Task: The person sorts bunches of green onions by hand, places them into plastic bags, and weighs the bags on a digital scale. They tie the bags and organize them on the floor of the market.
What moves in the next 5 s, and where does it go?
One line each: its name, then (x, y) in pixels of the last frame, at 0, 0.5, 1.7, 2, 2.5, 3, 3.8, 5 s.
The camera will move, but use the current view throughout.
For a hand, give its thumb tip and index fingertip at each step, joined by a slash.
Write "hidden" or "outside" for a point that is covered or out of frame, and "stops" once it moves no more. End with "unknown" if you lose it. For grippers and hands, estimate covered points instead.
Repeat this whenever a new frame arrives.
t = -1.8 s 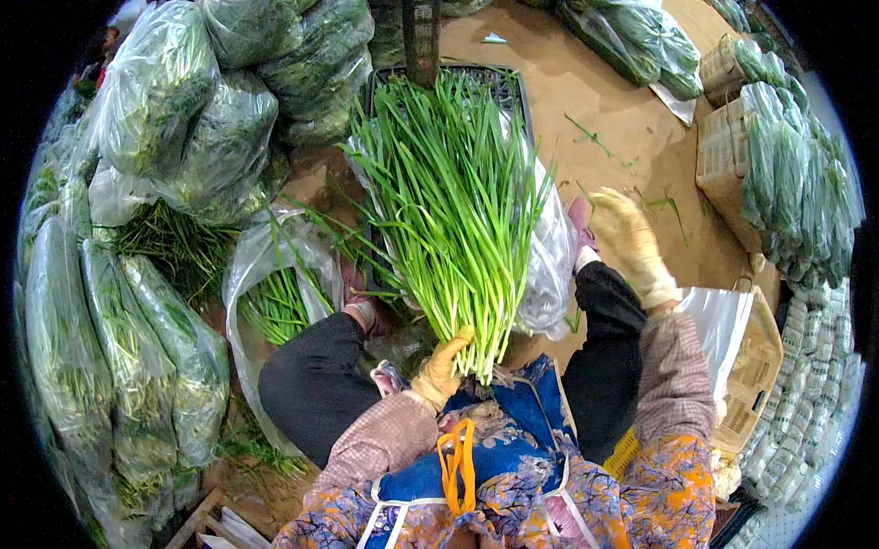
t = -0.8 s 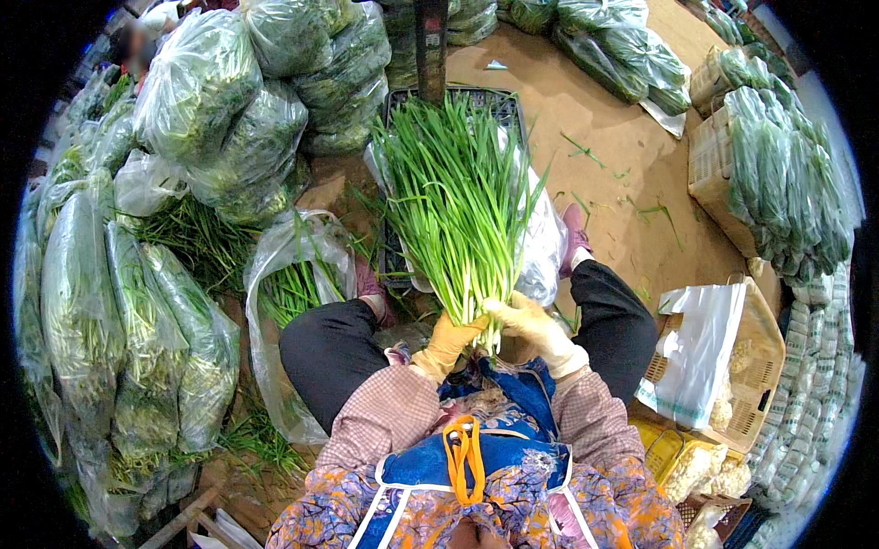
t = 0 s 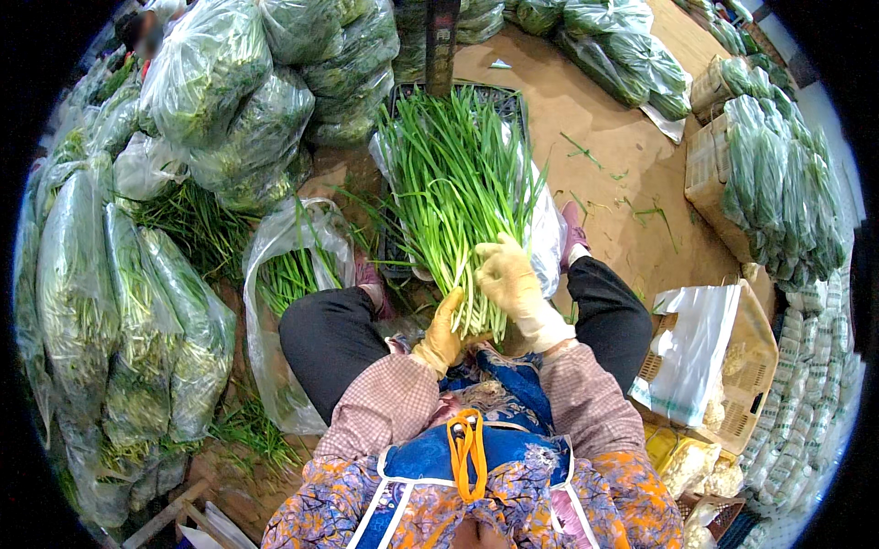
bunch of green onions: (457, 206) (462, 202) (508, 217) (513, 217) (537, 206) (661, 227) (366, 217) (452, 194)
clear plastic bag: (540, 226) (540, 226) (540, 226) (540, 226) (477, 199) (468, 192) (480, 173) (432, 174)
left hand: (455, 290)/(477, 286) (488, 300)/(485, 283) (514, 218)/(509, 215) (508, 219)/(512, 215) (459, 114)/(464, 112) (344, 159)/(305, 170) (346, 136)/(353, 132) (277, 154)/(278, 142)
right hand: (479, 278)/(488, 272) (503, 292)/(494, 286) (489, 314)/(481, 305) (495, 311)/(483, 302) (541, 302)/(523, 298) (652, 283)/(642, 262) (478, 273)/(471, 238) (552, 232)/(563, 213)

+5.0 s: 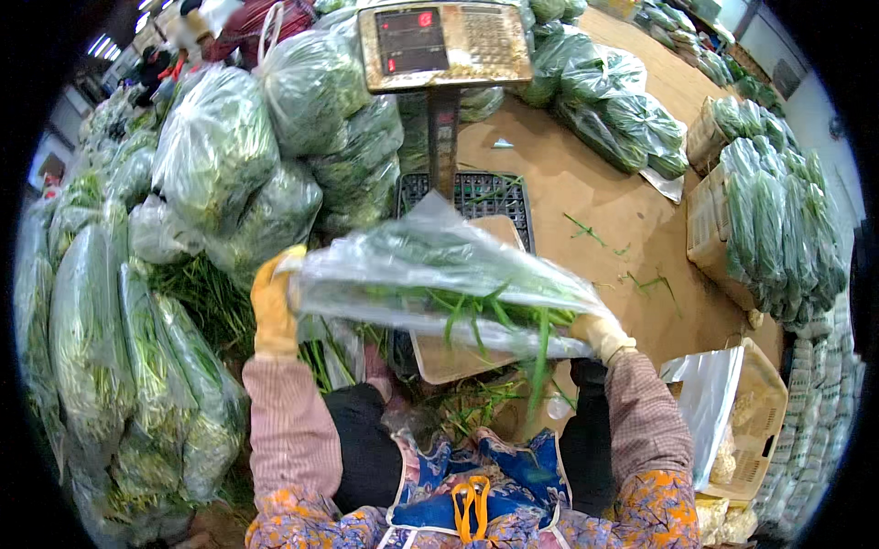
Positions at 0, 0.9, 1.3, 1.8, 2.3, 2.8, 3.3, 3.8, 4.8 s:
bunch of green onions: (460, 291) (498, 312) stops
clear plastic bag: (439, 281) (469, 283) stops
bunch of green onions: hidden (343, 390) (350, 388) (352, 389) (324, 389) (340, 377) (341, 371) (331, 372) (296, 432)
large clear plastic bag: (335, 356) (335, 356) (335, 356) (316, 404) (305, 409) (316, 401) (319, 411) stops
left hand: (289, 256)/(290, 243) (370, 457)/(330, 456) (373, 453)/(358, 454) (368, 448)/(371, 447) (332, 437)/(340, 428) (307, 436)/(331, 435) (321, 401)/(349, 383) (327, 389)/(362, 367) (307, 430)/(339, 402)
right hand: (557, 329)/(567, 308) (441, 324)/(442, 306) (363, 400)/(359, 380) (373, 446)/(377, 437) (332, 414)/(344, 412) (346, 398)/(349, 395) (355, 409)/(362, 387) (346, 404)/(342, 397) (413, 516)/(378, 433)

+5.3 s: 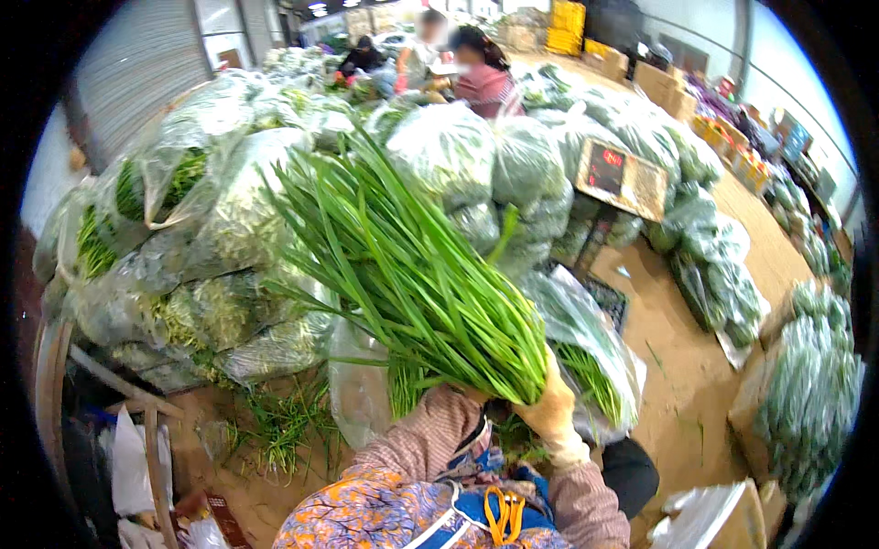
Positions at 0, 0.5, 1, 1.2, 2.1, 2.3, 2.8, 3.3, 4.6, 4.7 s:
bunch of green onions: (580, 365) (580, 365) (604, 351) hidden hidden hidden hidden hidden hidden hidden
clear plastic bag: (577, 343) (577, 343) (573, 329) (556, 333) (592, 333) (579, 355) (579, 357) (556, 346) (566, 343) (566, 343)
bunch of green onions: (419, 274) (441, 336) (481, 310) (546, 329) (600, 353) (607, 381) (568, 340) (558, 333) hidden hidden
large clear plastic bag: (371, 384) (371, 384) (371, 384) (371, 384) (371, 384) (371, 384) (371, 384) (371, 384) (371, 384) (369, 326)
left hand: (474, 322)/(492, 325) (478, 286)/(486, 292) (474, 250)/(478, 255) (489, 242)/(489, 245) (549, 195)/(563, 188) (577, 236)/(597, 217) (606, 381)/(584, 375) (527, 279)/(526, 265) (428, 417)/(402, 428) (438, 418)/(414, 426)
right hand: (508, 389)/(544, 340) (517, 404)/(548, 353) (564, 361)/(576, 332) (631, 370)/(637, 355) (740, 338)/(742, 336) (731, 264)/(735, 266) (604, 280)/(598, 273) (566, 357)/(565, 348) (447, 428)/(436, 421) (448, 428)/(442, 424)

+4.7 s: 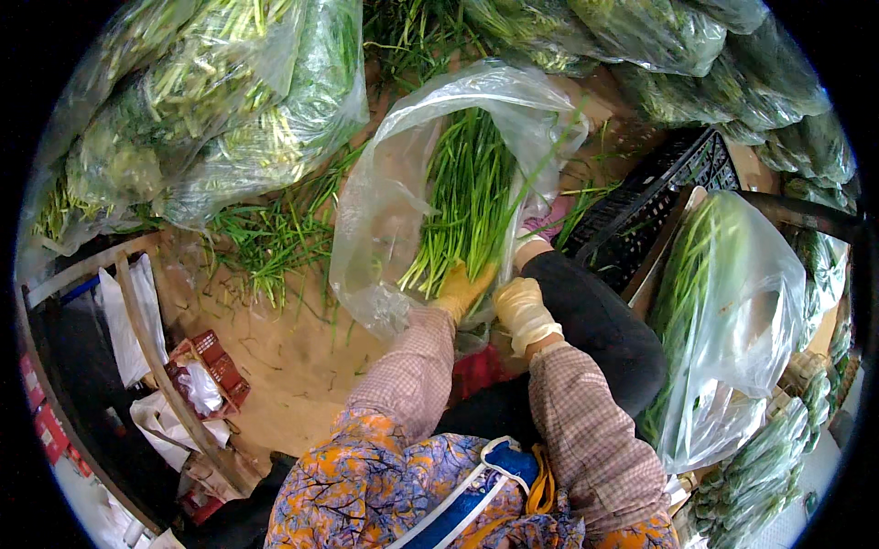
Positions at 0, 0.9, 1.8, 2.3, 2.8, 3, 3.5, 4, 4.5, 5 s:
large clear plastic bag: (439, 192) (458, 187) (430, 212) (402, 222) (461, 302) stops
bunch of green onions: (467, 199) (450, 209) (365, 172) (298, 215) (376, 228) (429, 263) (836, 365) (676, 319) (671, 313) (678, 319)
left hand: (490, 271)/(451, 257) (454, 274)/(421, 265) (356, 244)/(378, 234) (255, 342)/(324, 296) (345, 458)/(443, 402) (487, 512)/(518, 431) (687, 538)/(724, 492) (620, 401)/(628, 391) (612, 405)/(617, 393) (619, 385)/(629, 385)
right hand: (503, 306)/(495, 290) (468, 323)/(466, 319) (472, 290)/(483, 256) (471, 312)/(498, 266) (548, 381)/(539, 301) outside/(599, 427) outside (639, 426)/(659, 400) (657, 393)/(639, 398) (653, 403)/(650, 410)

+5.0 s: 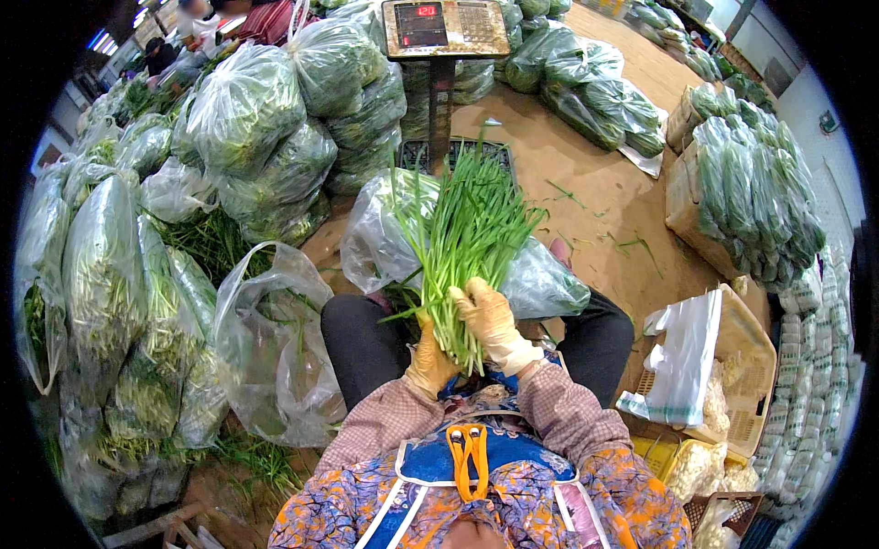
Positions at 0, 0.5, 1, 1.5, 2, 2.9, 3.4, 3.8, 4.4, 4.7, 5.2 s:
left hand: (431, 314)/(460, 308) (448, 322)/(470, 321) (445, 318)/(466, 319) (453, 322)/(465, 317) (456, 324)/(465, 318) (466, 336)/(470, 325) (471, 334)/(472, 321) (464, 337)/(472, 330) (461, 337)/(464, 331) (469, 330)/(472, 325) (463, 325)/(473, 327)
right hand: (453, 294)/(470, 298) (469, 311)/(481, 319) (532, 337)/(532, 331) (464, 282)/(480, 297) (519, 357)/(523, 353) (480, 280)/(494, 294) (477, 327)/(478, 331) (530, 312)/(526, 318) (562, 294)/(555, 293) (536, 364)/(546, 356) (447, 305)/(455, 288)

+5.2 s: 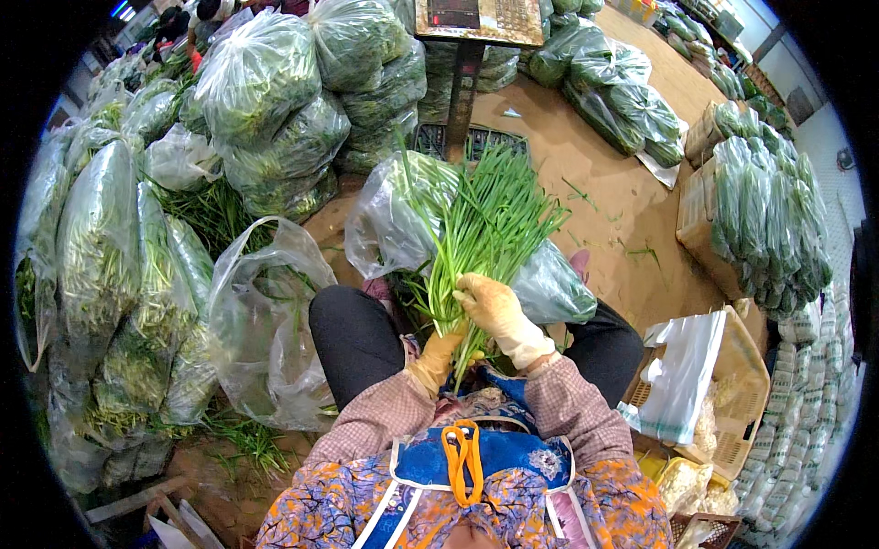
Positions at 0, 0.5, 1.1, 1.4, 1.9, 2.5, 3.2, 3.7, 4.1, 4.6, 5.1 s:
bunch of green onions: (483, 247) (491, 249) (505, 254) (506, 251) (509, 261) (511, 260) (509, 252) (499, 254) stops
thin yellowed onion leaf: hidden hidden hidden hidden hidden hidden (584, 149) (716, 234) hidden hidden hidden
left hand: (466, 321)/(475, 324) (489, 340)/(490, 336) (486, 343)/(475, 327) (474, 346)/(463, 320) (469, 353)/(463, 327) (472, 349)/(459, 320) (477, 348)/(459, 315) (482, 339)/(464, 318) (478, 331)/(467, 315) stops
right hand: (452, 300)/(461, 283) (503, 321)/(508, 329) (593, 314)/(585, 304) (530, 327)/(524, 321) (510, 196)/(517, 194) (519, 208)/(526, 202) (608, 135)/(614, 131) (751, 216)/(745, 214) (564, 339)/(560, 329) (496, 352)/(485, 335) (522, 337)/(521, 344)

